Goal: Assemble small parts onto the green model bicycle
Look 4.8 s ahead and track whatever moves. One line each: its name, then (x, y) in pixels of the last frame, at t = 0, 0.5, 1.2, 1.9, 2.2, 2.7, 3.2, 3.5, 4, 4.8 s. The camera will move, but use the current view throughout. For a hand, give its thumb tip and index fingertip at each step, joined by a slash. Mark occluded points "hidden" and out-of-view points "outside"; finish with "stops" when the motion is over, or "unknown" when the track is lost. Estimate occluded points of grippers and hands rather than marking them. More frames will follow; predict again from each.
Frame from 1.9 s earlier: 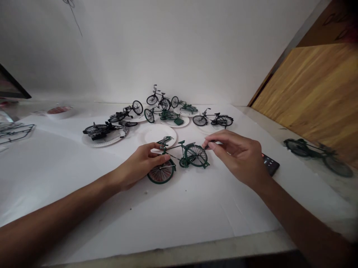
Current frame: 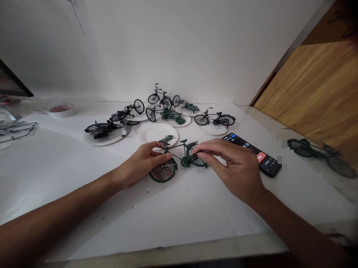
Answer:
green model bicycle: (179, 156) (178, 157) (179, 157) (179, 156) (178, 157) (179, 157) (177, 156) (177, 157) (186, 154) (190, 192)
small thin dark rod part: hidden hidden hidden hidden hidden hidden hidden hidden (232, 133) (194, 159)
left hand: (175, 154)/(170, 151) (175, 154)/(170, 152) (175, 153)/(170, 151) (176, 155)/(170, 151) (176, 154)/(170, 151) (176, 155)/(171, 151) (176, 155)/(171, 150) (175, 154)/(170, 152) (176, 168)/(181, 162) (188, 180)/(188, 173)
right hand: (201, 154)/(195, 151) (200, 157)/(193, 153) (200, 159)/(192, 154) (200, 157)/(199, 158) (200, 157)/(196, 156) (202, 158)/(190, 156) (200, 157)/(195, 154) (201, 157)/(197, 156) (249, 129)/(259, 127) (200, 156)/(200, 152)

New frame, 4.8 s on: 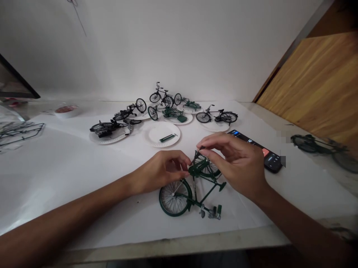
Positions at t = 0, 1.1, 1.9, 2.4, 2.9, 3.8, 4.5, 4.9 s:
green model bicycle: (194, 187) (199, 192) (195, 193) stops
small thin dark rod part: (197, 155) (202, 157) (200, 160) (200, 163) (200, 162) stops
left hand: (191, 176)/(191, 169) (198, 180)/(195, 169) (197, 181)/(192, 169) stops
right hand: (203, 152)/(203, 148) (205, 153)/(205, 151) (205, 157)/(200, 154) (204, 159)/(202, 157) (205, 159)/(197, 156) (204, 155)/(195, 151) (200, 161)/(199, 156) (203, 159)/(196, 156)

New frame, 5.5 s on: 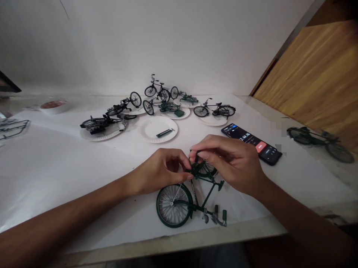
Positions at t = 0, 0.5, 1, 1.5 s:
left hand: (196, 177)/(188, 171) (195, 177)/(188, 172) (195, 177)/(190, 168) (192, 174)/(193, 165)
right hand: (202, 154)/(191, 151) (200, 155)/(196, 155) (198, 156)/(198, 155) (201, 154)/(194, 152)

